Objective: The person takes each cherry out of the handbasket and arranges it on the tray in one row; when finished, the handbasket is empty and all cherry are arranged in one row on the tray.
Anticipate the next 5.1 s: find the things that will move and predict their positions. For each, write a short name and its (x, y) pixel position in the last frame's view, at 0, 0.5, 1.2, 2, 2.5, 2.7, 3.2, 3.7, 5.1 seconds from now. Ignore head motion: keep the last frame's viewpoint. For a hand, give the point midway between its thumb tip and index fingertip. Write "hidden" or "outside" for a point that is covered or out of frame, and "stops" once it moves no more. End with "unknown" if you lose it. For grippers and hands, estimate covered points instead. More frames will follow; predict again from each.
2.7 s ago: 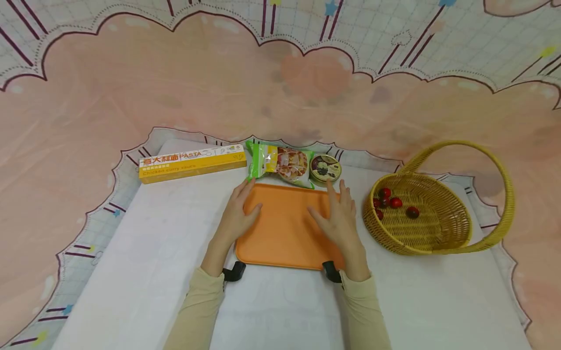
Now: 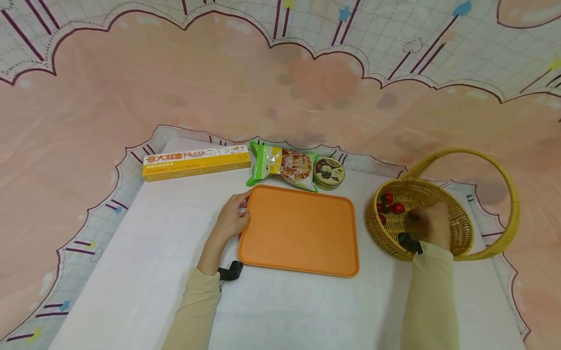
dark red cherry: (414, 215) (411, 196) (320, 184) (263, 200) stops
bright red cherry: (398, 208) (398, 208) (398, 208) (398, 208) (398, 208) (398, 208) (398, 208) (398, 208) (410, 203)
right hand: (406, 214) (405, 193) (315, 183) (258, 199) (262, 195) (273, 189) (330, 179) (393, 177) (398, 201)

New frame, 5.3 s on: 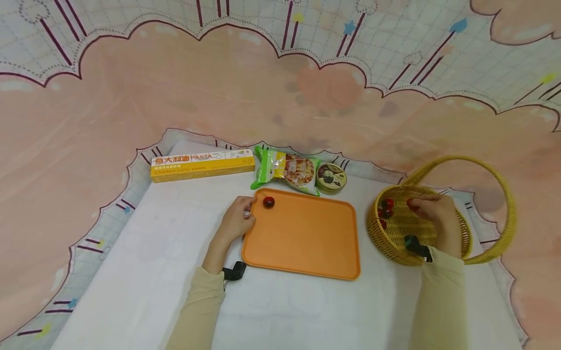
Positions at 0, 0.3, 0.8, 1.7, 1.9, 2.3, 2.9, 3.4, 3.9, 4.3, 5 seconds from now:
bright red cherry: (412, 203) (398, 197) (322, 192) (279, 204) stops
right hand: (402, 200) (391, 191) (319, 189) (276, 201) (275, 201) (278, 202) (347, 180) (397, 192) (384, 208) (381, 209) (388, 204)

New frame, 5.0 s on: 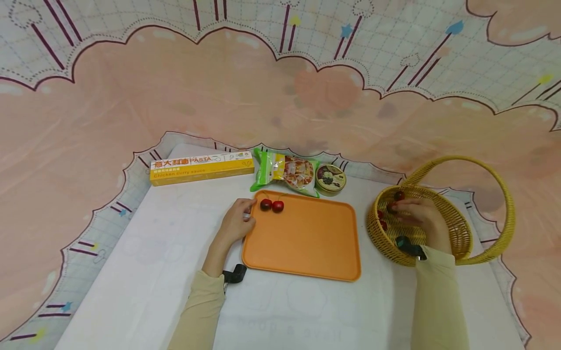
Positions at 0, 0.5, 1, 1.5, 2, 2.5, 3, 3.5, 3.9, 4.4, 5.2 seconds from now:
dark red cherry: (393, 207) (372, 193) (315, 197) (290, 208) stops
bright red cherry: (399, 196) (399, 196) (399, 196) (399, 196) (399, 196) (399, 196) (399, 196) (399, 196) (399, 196) (389, 206) (396, 203)
right hand: (387, 205) (368, 191) (312, 194) (286, 206) (286, 205) (307, 196) (366, 182) (389, 198) (383, 203) (384, 201) (389, 196)

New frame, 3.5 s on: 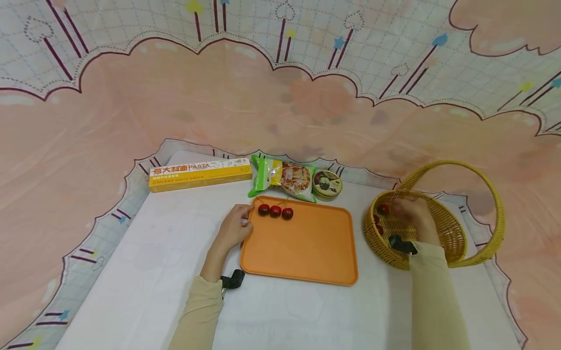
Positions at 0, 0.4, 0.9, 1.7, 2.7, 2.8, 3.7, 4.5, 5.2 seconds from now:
bright red cherry: (383, 209) (383, 209) (382, 207) (389, 204) (304, 213) (301, 215) stops
right hand: (384, 201) (379, 206) (379, 205) (384, 199) (299, 210) (297, 211) (297, 210) (375, 184) (369, 217)

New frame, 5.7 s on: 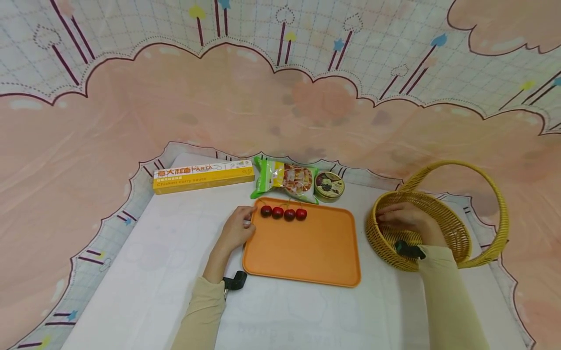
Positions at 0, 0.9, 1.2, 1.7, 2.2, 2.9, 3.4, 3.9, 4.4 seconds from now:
dark red cherry: (380, 218) (344, 208) (320, 214) (312, 215) stops
dark red cherry: (382, 230) (382, 230) (382, 230) (382, 230) (382, 230) (382, 230) (382, 230) (382, 227) (383, 215)
right hand: (372, 216) (338, 207) (315, 212) (305, 214) (330, 197) (383, 214) (373, 227) (371, 225) (378, 215)

